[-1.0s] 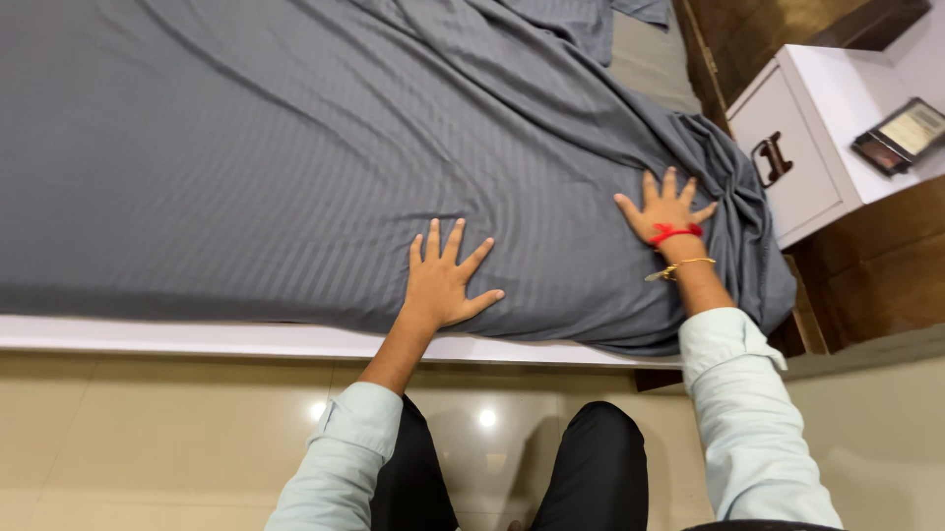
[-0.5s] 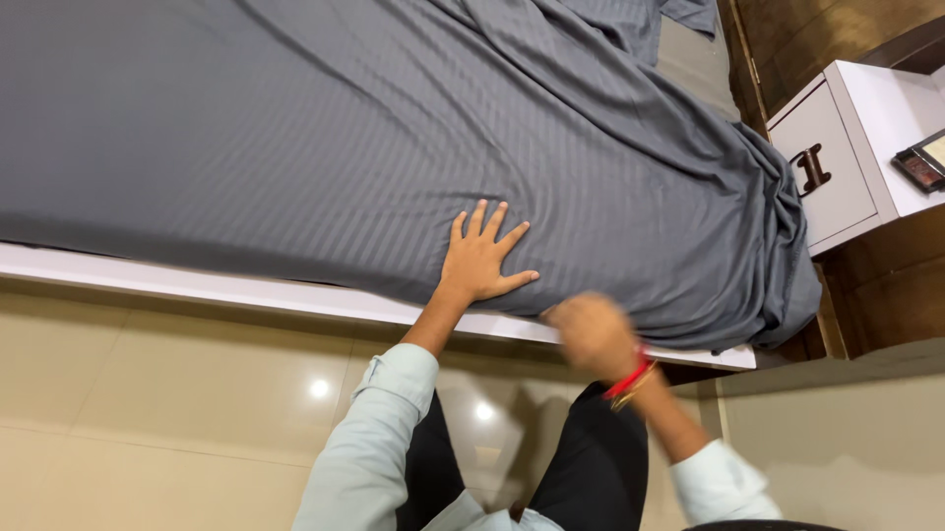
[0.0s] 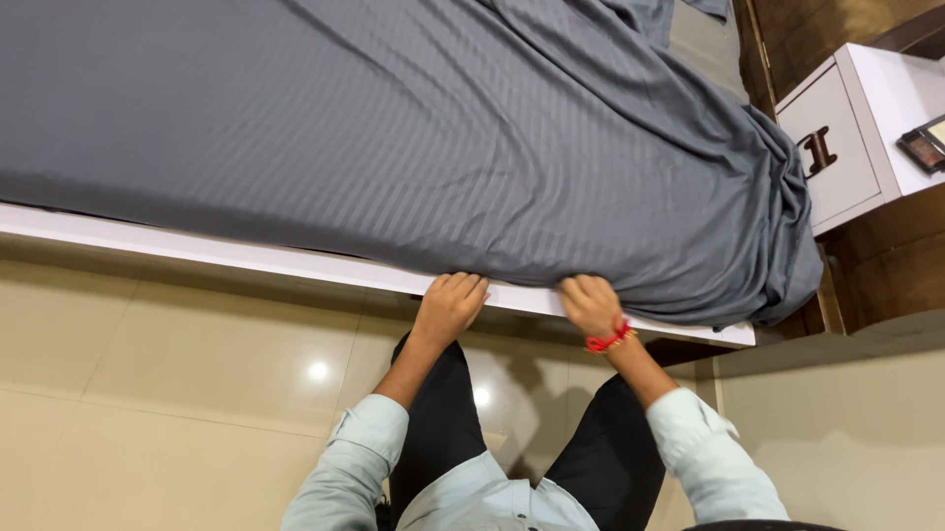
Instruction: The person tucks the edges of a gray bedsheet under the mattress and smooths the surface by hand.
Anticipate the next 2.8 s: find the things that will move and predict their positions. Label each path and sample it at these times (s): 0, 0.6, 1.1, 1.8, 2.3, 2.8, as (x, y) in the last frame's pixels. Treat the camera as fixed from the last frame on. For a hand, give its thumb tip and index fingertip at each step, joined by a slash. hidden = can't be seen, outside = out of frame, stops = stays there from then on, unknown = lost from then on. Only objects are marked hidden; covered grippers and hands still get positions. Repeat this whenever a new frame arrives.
gray striped bedsheet: (446, 133) (452, 143) (459, 148) (478, 152) (467, 162) (460, 147)
left hand: (490, 294)/(486, 280) (515, 332)/(502, 289) (510, 321)/(515, 295) (614, 359)/(619, 318) (606, 363)/(623, 327) (611, 281)/(614, 252)
right hand: (566, 296)/(563, 290) (565, 320)/(565, 303) (594, 349)/(611, 320) (629, 330)/(647, 323) (621, 357)/(645, 329) (705, 333)/(732, 319)

